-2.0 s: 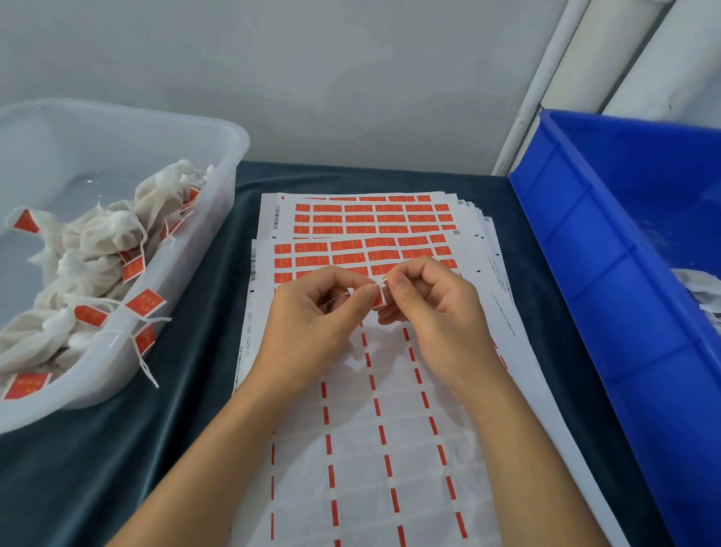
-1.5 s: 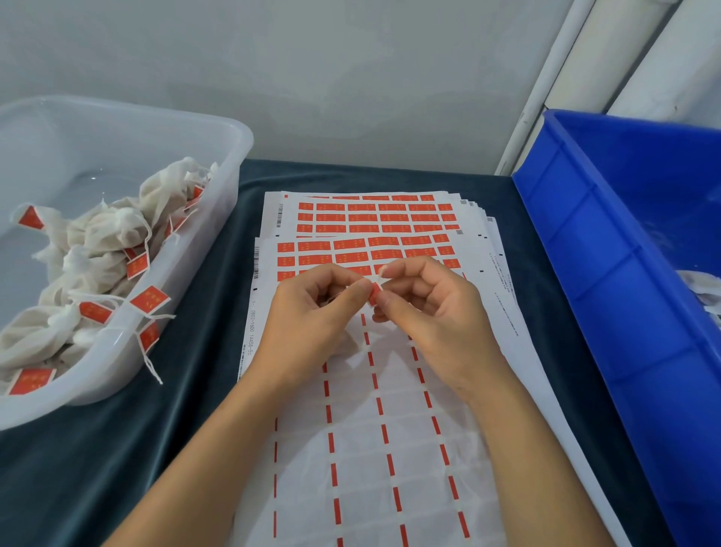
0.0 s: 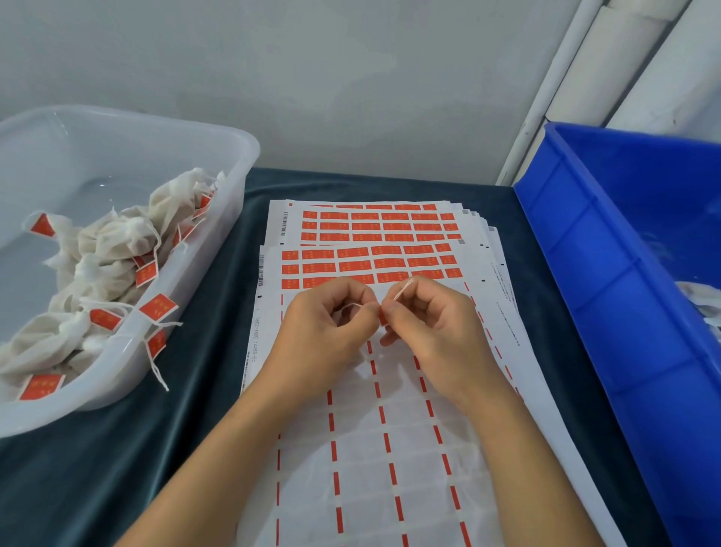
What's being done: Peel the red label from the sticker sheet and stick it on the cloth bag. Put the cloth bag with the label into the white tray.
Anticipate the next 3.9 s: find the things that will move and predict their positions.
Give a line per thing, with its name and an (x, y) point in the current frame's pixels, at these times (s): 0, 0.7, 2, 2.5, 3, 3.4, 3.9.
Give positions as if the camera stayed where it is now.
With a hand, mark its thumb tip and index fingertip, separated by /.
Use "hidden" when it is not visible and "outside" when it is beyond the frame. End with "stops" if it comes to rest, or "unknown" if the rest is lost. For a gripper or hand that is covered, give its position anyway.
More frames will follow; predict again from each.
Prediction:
white cloth drawstring bag: (345, 316) (320, 318) hidden hidden hidden hidden hidden
red sticker label: (382, 316) (366, 283) hidden hidden hidden hidden hidden
left hand: (373, 303)/(382, 313) (329, 282)/(326, 285) (340, 294)/(359, 277) (382, 325)/(379, 300) (391, 352)/(391, 319) (409, 362)/(412, 329) (412, 360)/(417, 329)
right hand: (384, 304)/(380, 311) (375, 280)/(374, 283) (338, 293)/(332, 268) (373, 309)/(372, 311) (528, 187)/(513, 202) (617, 240)/(622, 223) (626, 250)/(623, 249)

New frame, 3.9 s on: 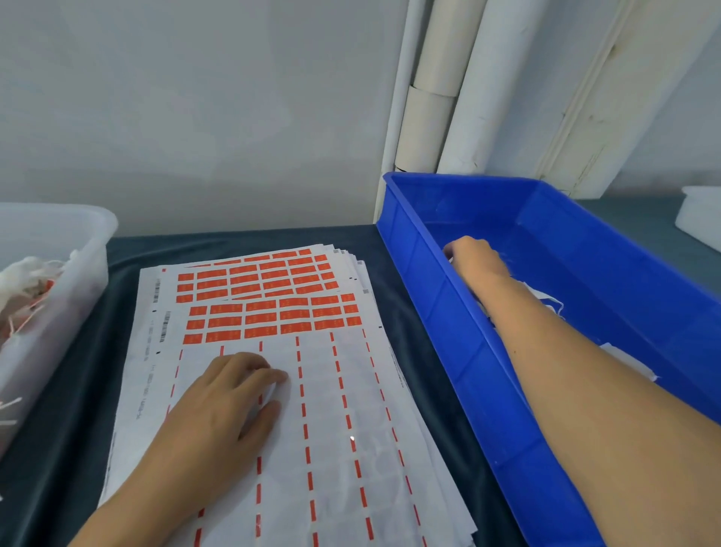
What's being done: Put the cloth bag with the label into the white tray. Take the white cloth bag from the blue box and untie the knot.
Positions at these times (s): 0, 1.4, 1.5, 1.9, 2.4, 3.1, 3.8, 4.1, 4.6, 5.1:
white cloth drawstring bag: hidden (434, 195) (414, 174) (229, 331) (200, 357) (205, 378) (223, 382) (225, 383) (209, 370) (214, 376)
left hand: (283, 397)/(289, 367) (267, 386)/(270, 356) (264, 381)/(265, 350) (223, 346)/(222, 315) (180, 343)/(208, 367) (200, 349)/(209, 372) (231, 357)/(255, 378) (224, 356)/(242, 395) (217, 348)/(232, 368) (221, 350)/(242, 371)
right hand: (450, 266)/(448, 266) (465, 163)/(456, 170) (435, 144)/(424, 154) (228, 313)/(215, 325) (185, 376)/(208, 325) (234, 340)/(232, 328) (297, 301)/(291, 308) (309, 295)/(297, 299) (263, 317)/(264, 269) (229, 344)/(229, 334)

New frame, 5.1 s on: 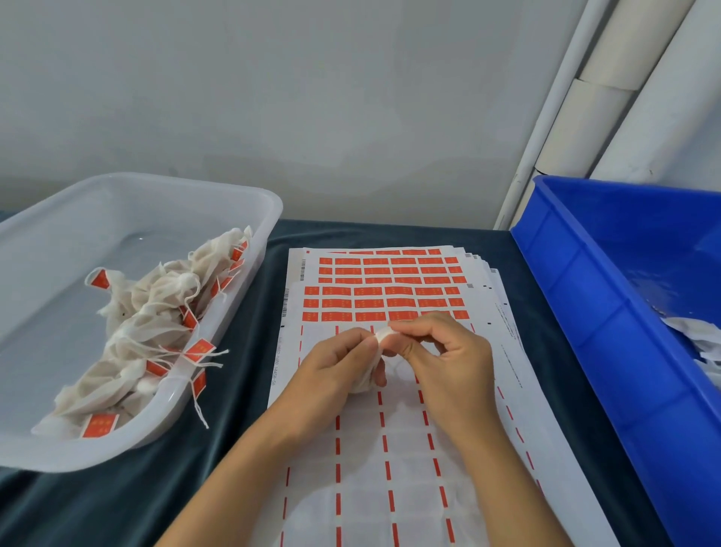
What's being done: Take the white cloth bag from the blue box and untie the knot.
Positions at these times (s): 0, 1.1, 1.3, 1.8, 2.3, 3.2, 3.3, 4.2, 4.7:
white cloth drawstring bag: (371, 361) (367, 353) (363, 355) (372, 358) (358, 341) (360, 345) (361, 343) (354, 345) (360, 343)
left hand: (375, 337)/(394, 362) (378, 343)/(380, 374) (379, 352)/(376, 369) (386, 353)/(392, 360) (368, 331)/(374, 337) (374, 332)/(382, 360) (374, 330)/(381, 363) (366, 336)/(378, 360) (375, 330)/(387, 318)
right hand: (392, 333)/(391, 324) (382, 338)/(380, 336) (383, 335)/(378, 336) (390, 328)/(382, 331) (374, 339)/(369, 335) (381, 332)/(379, 324) (381, 331)/(385, 325) (370, 352)/(377, 343) (393, 331)/(393, 334)

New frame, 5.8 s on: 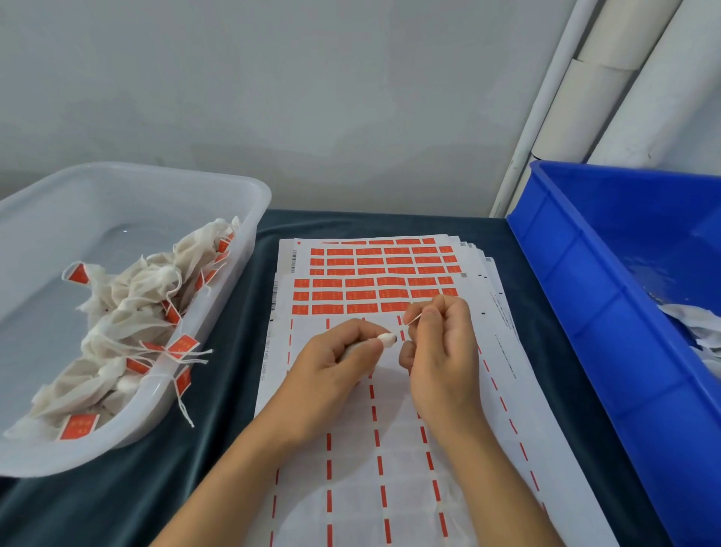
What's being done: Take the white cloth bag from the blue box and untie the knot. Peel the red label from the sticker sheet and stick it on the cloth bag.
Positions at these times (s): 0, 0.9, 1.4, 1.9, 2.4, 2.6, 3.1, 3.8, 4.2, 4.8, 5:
white cloth drawstring bag: (370, 345) (358, 363) (352, 350) stops
red sticker label: (394, 307) (394, 307) (394, 307) (394, 307) (394, 307) (394, 307) (394, 307) (394, 307) (386, 304) (375, 295) (375, 287)
left hand: (384, 334)/(399, 342) (370, 326)/(383, 340) (372, 331)/(388, 345) (372, 333)/(389, 345) (374, 333)/(390, 345) (375, 332)/(390, 343) (373, 332)/(385, 347) (373, 334)/(387, 348) (372, 330)/(386, 345) (368, 329)/(385, 340) (370, 326)/(383, 340)
right hand: (424, 308)/(410, 314) (436, 290)/(433, 292) (377, 295)/(404, 291) (381, 293)/(400, 291) (378, 296)/(390, 283) (380, 294)/(391, 283) (391, 291)/(394, 290) (380, 296)/(390, 291) (384, 288)/(385, 288) (364, 283)/(369, 268) (374, 275)/(380, 262)

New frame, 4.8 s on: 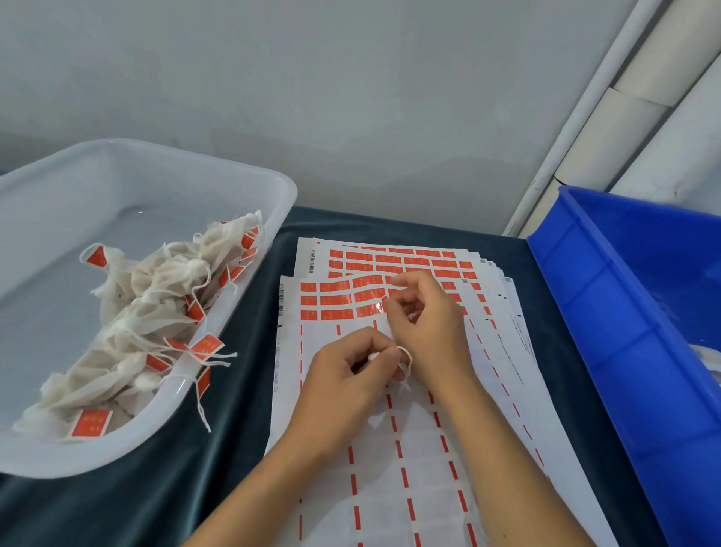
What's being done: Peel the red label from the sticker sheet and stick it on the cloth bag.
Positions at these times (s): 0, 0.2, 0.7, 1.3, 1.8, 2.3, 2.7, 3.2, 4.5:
white cloth drawstring bag: (373, 364) (373, 364) (372, 390) (373, 396) (371, 394) (379, 401) hidden hidden hidden
red sticker label: (392, 305) (393, 297) (430, 275) (401, 314) (416, 304) (439, 302) (413, 310) (415, 317) (405, 330)
left hand: (396, 345)/(411, 358) (396, 342)/(409, 357) (386, 331)/(401, 347) (396, 338)/(405, 358) (389, 340)/(406, 355) (404, 348)/(418, 365) (403, 345)/(421, 363) (397, 346)/(418, 363) (398, 339)/(414, 335)
right hand: (388, 294)/(394, 279) (399, 287)/(407, 275) (442, 298)/(466, 258) (404, 342)/(437, 280) (422, 332)/(445, 285) (443, 326)/(458, 285) (413, 337)/(437, 290) (424, 335)/(436, 296) (419, 337)/(420, 327)

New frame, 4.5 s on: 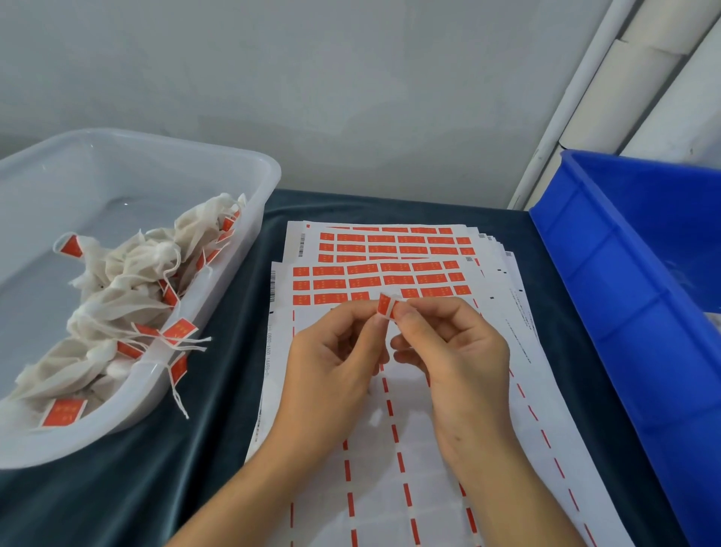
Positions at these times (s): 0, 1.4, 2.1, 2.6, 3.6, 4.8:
white cloth drawstring bag: hidden (361, 392) (356, 361) (361, 366) (355, 371) (354, 388)
red sticker label: (389, 306) (387, 318) (409, 307) (400, 315) (396, 327) (393, 328)
left hand: (381, 315)/(400, 311) (379, 318)/(399, 346) (390, 333)/(385, 318) (393, 325)/(398, 303) (392, 320)/(395, 318) (383, 316)/(394, 324)
right hand: (402, 312)/(404, 301) (404, 307)/(385, 312) (417, 302)/(413, 308) (416, 304)/(402, 309) (414, 301)/(402, 297) (412, 304)/(399, 305)

